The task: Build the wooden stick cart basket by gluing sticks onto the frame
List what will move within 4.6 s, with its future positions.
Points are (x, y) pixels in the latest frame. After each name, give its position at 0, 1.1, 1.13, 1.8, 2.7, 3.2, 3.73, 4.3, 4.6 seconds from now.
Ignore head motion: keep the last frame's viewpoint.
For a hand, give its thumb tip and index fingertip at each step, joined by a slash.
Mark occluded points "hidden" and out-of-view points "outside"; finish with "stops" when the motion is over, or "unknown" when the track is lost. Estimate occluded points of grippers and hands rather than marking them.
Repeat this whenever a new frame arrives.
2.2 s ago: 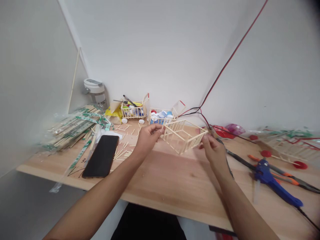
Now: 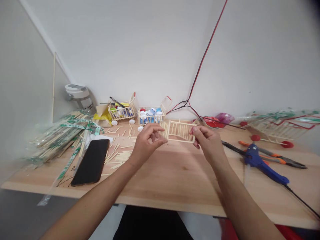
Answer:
wooden stick basket frame: (178, 131) (180, 131) (180, 130) (189, 129) (184, 133) (180, 137) (178, 142) stops
left hand: (169, 140)/(165, 133) (165, 138)/(164, 137) (166, 139)/(164, 137) (170, 148)/(171, 147) (171, 148)/(176, 144) (173, 151)/(175, 151) (175, 154)/(175, 154) (161, 134)/(164, 131) (155, 131)/(158, 127)
right hand: (194, 127)/(191, 135) (190, 143)/(192, 146) (190, 144)/(192, 147) (197, 155)/(200, 160) (190, 155)/(193, 160) (189, 157)/(192, 162) stops

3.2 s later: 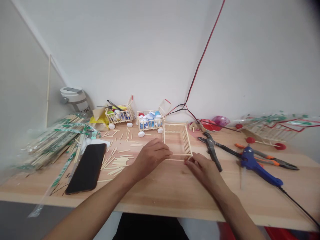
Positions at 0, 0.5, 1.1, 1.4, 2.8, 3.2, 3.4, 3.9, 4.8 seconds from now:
wooden stick basket frame: (178, 141) (176, 146) (176, 146) (176, 146) (174, 148) (181, 153) (180, 153) (183, 160) (180, 153)
left hand: (171, 155)/(173, 156) (172, 159)/(173, 159) (158, 139)/(162, 135) (153, 135)/(156, 131) (154, 137)/(156, 139) (156, 144)/(160, 134) (158, 148)/(161, 141) (163, 160)/(166, 151) (166, 158)/(165, 150)
right hand: (187, 161)/(190, 166) (186, 162)/(190, 167) (188, 162)/(191, 167) (188, 162)/(192, 168) (191, 154)/(189, 157) (184, 150)/(184, 154) (180, 149)/(178, 149) unknown

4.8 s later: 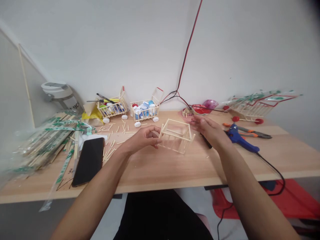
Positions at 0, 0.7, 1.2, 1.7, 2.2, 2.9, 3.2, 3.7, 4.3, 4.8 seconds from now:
wooden stick basket frame: (175, 136) (176, 130) (178, 132) (179, 132) (179, 131) (181, 131) stops
left hand: (163, 142)/(162, 135) (169, 145)/(165, 138) (174, 150)/(167, 143) (180, 142)/(180, 139) (184, 141)/(182, 143) (184, 136)/(182, 140) (183, 135)/(182, 138) stops
right hand: (199, 118)/(194, 118) (193, 144)/(189, 143) (190, 144)/(187, 143) (188, 144)/(186, 144) (188, 143)/(186, 145) (190, 143)/(189, 144) (203, 140)/(200, 141) (194, 137)/(192, 138) (190, 137)/(188, 139) (188, 137)/(186, 140)

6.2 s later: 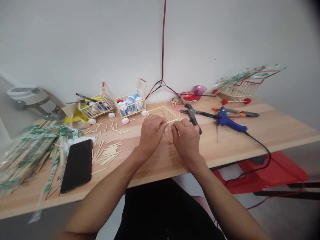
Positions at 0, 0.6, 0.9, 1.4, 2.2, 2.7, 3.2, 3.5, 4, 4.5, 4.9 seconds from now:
left hand: (168, 122)/(167, 127) (166, 121)/(167, 124) (166, 121)/(168, 123) (166, 121)/(167, 124) (166, 122)/(167, 125) (166, 123)/(167, 126) (165, 124)/(167, 127) (166, 125)/(166, 128) (167, 127)/(166, 131) (142, 118)/(146, 115) (114, 140)/(117, 138)
right hand: (174, 125)/(174, 131) (178, 124)/(175, 123) (175, 124)/(173, 123) (173, 123)/(171, 124) (173, 124)/(171, 124) (186, 125)/(184, 125) (174, 128)/(173, 129) (174, 128)/(173, 130) (187, 124)/(184, 125) (204, 122)/(195, 123) (211, 122)/(200, 127)

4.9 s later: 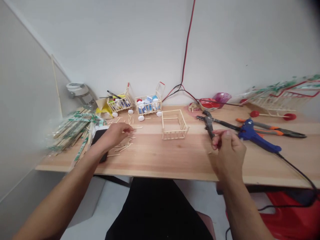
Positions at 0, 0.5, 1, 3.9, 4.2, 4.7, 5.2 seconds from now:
blue hot glue gun: (253, 135) (253, 135) (253, 135) (278, 133) (233, 148) (227, 153) (224, 153)
short wooden stick: hidden hidden hidden (174, 144) (183, 145) (180, 143) (181, 143)
left hand: (129, 131)/(132, 131) (132, 128)/(135, 129) (133, 128)/(136, 129) (173, 146)/(175, 145) (181, 149)/(183, 150) (178, 146)/(181, 145) (178, 146)/(180, 145)
right hand: (227, 130)/(214, 134) (221, 131)/(209, 136) (216, 132)/(206, 136) (273, 145)/(262, 144) (228, 158)/(219, 155) (223, 166)/(219, 168) (221, 166)/(218, 170)

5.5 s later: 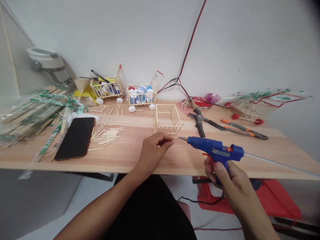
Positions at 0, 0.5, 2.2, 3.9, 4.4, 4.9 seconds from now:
blue hot glue gun: (215, 150) (216, 151) (219, 157) hidden (257, 142) (257, 142)
short wooden stick: (175, 139) (175, 139) (171, 138) (174, 140) (179, 145) (186, 137)
left hand: (173, 142)/(174, 141) (172, 142)/(174, 142) (174, 141)/(171, 140) (176, 145)/(171, 143) (180, 148)/(177, 150) (173, 126)/(176, 123)
right hand: (213, 163)/(207, 167) (214, 163)/(209, 169) (214, 169)/(208, 171) unknown

